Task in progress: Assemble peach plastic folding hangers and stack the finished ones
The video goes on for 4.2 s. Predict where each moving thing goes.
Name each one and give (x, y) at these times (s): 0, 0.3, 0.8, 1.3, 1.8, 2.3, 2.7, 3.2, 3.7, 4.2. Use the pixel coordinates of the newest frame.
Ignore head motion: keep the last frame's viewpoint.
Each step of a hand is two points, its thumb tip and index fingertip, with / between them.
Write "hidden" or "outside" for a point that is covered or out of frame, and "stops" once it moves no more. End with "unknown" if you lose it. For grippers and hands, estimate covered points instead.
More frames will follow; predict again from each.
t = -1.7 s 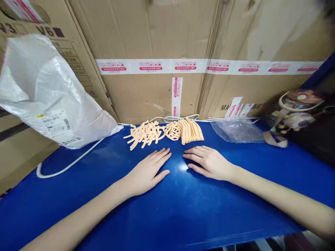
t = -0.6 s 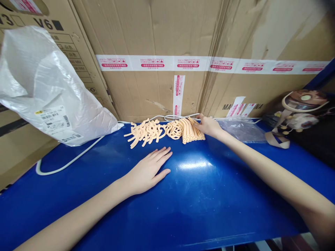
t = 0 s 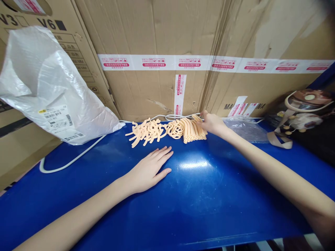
long curved peach hanger arm: (199, 128) (189, 137) (179, 162) stops
long curved peach hanger arm: (201, 127) (190, 134) (179, 158) stops
left hand: (171, 170)/(175, 153) (168, 162)/(171, 147) (170, 163)/(171, 159) (167, 164)/(168, 162) (166, 164)/(168, 162) (165, 164)/(164, 163) (163, 165)/(162, 164) (164, 166)/(161, 163) (165, 164)/(160, 164) (168, 165)/(163, 160)
right hand: (197, 122)/(201, 115) (191, 138)/(186, 133) (181, 165)/(175, 157) (180, 165)/(171, 156) (186, 167)/(182, 159) (186, 167)/(183, 159) (188, 166)/(183, 159) (188, 163)/(184, 153) (179, 125)/(179, 125) (178, 125)/(179, 128)

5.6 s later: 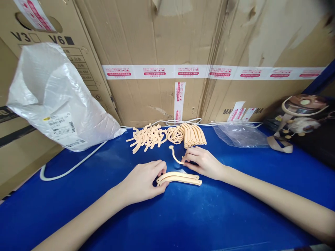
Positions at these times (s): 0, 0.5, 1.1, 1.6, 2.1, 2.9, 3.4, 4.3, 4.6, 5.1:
peach hanger hook: (174, 157) (172, 160) (176, 162) (171, 162) (156, 165) (156, 162) stops
short notched peach hanger piece: hidden hidden hidden hidden hidden (137, 141) (136, 132) (181, 166) (182, 158) (182, 157)
left hand: (166, 181)/(163, 179) (169, 182)/(163, 178) (171, 179)/(163, 177) (168, 180)/(159, 177) (155, 155)/(146, 163) (137, 144)/(133, 148) (133, 139)/(130, 143) (168, 169)/(162, 175) (149, 149)/(146, 153) (143, 146)/(141, 146)
right hand: (184, 163)/(182, 163) (184, 163)/(182, 164) (188, 157)/(185, 158) (181, 163)/(179, 165) (162, 171)/(163, 171) (187, 186)/(186, 176) (186, 188)/(186, 179) (194, 164)/(191, 160) (195, 159)/(194, 157) (194, 158)/(192, 157)

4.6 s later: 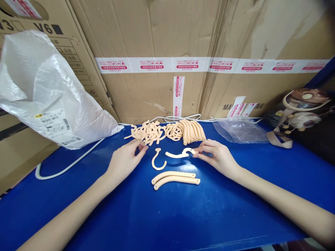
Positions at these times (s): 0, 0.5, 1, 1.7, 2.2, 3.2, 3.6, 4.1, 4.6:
short notched peach hanger piece: hidden (137, 143) (136, 137) (177, 159) (177, 158) (180, 158) stops
left hand: (148, 146)/(145, 151) (141, 143)/(139, 143) (140, 138)/(138, 140) (165, 162)/(162, 165) (165, 160)/(162, 166) (142, 144)/(139, 140) (138, 140)/(138, 137) (165, 155)/(167, 148) (174, 173)/(177, 161)

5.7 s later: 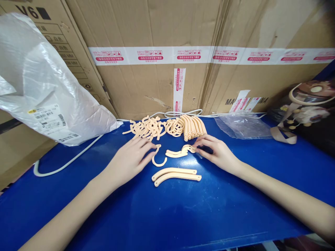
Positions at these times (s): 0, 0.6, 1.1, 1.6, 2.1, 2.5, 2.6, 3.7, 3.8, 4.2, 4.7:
long curved peach hanger arm: (177, 175) (177, 175) (177, 175) (177, 175) (177, 175) (177, 175) (177, 175) (178, 175) (179, 175) (186, 176) (191, 187)
peach hanger hook: (153, 158) (152, 158) (147, 156) (144, 152) (155, 165) (166, 172) (167, 172) (190, 145) (190, 145) (188, 147) (188, 148)
left hand: (156, 153)/(156, 151) (152, 156)/(148, 160) (146, 155)/(145, 157) (146, 149)/(144, 151) (162, 154)/(161, 156) (170, 164)/(173, 167) (171, 165)/(173, 166) (166, 182)/(159, 179) (167, 183)/(160, 180) (174, 181)/(168, 180) (173, 184)/(168, 184)
right hand: (197, 149)/(193, 149) (197, 148)/(193, 149) (197, 149)/(193, 150) (196, 149)/(194, 151) (193, 160)/(186, 151) (188, 178)/(179, 180) (187, 178)/(179, 180) (192, 162)/(185, 148) (191, 162)/(185, 149) (190, 166)/(183, 154) (189, 166)/(184, 155)

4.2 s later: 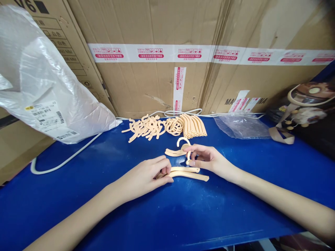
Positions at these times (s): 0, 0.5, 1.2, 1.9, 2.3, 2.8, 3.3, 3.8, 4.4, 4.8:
long curved peach hanger arm: (185, 174) (191, 186) (180, 189) (142, 168) (140, 169) (145, 166) (147, 164) (155, 167) (158, 168) (161, 167)
left hand: (174, 179)/(167, 178) (173, 183)/(168, 183) (166, 178)/(162, 173) (156, 144)/(158, 148) (162, 149)/(153, 152) (162, 154)/(161, 158) (164, 159)/(160, 150) (168, 164)/(167, 164) (172, 172)/(175, 161) (173, 173)/(177, 164)
right hand: (189, 164)/(183, 152) (189, 164)/(183, 154) (188, 165)/(183, 155) (188, 166)/(184, 158) (187, 166)/(185, 159) (185, 166)/(181, 159) (184, 160)/(183, 159) (185, 158)/(180, 158) (186, 158)/(183, 156) (185, 159)/(180, 157)

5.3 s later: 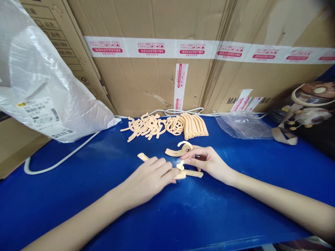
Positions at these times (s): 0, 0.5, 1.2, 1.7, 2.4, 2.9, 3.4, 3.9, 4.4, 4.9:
long curved peach hanger arm: (160, 169) (154, 162) (156, 162) (154, 162) (154, 165) (154, 167) (153, 168) (152, 169) (149, 176) (148, 176)
peach hanger hook: (188, 150) (191, 147) (191, 150) (190, 150) (191, 150) (191, 151) (191, 152) (190, 150) (171, 142) (170, 142)
left hand: (177, 180)/(180, 171) (166, 165)/(171, 162) (165, 168)/(176, 159) (157, 165)/(175, 159) (161, 170)/(173, 162) (160, 172)/(173, 163) (163, 171)/(174, 161) (172, 170)/(175, 163) (168, 159)/(164, 162) (169, 159)/(163, 161)
right hand: (184, 162)/(180, 162) (189, 154)/(184, 151) (187, 158)/(183, 156) (186, 159)/(183, 160) (187, 157)/(184, 161) (186, 159)/(184, 163) (185, 160)/(183, 163) (185, 160)/(179, 162) (181, 178)/(176, 167) (185, 166)/(181, 168)

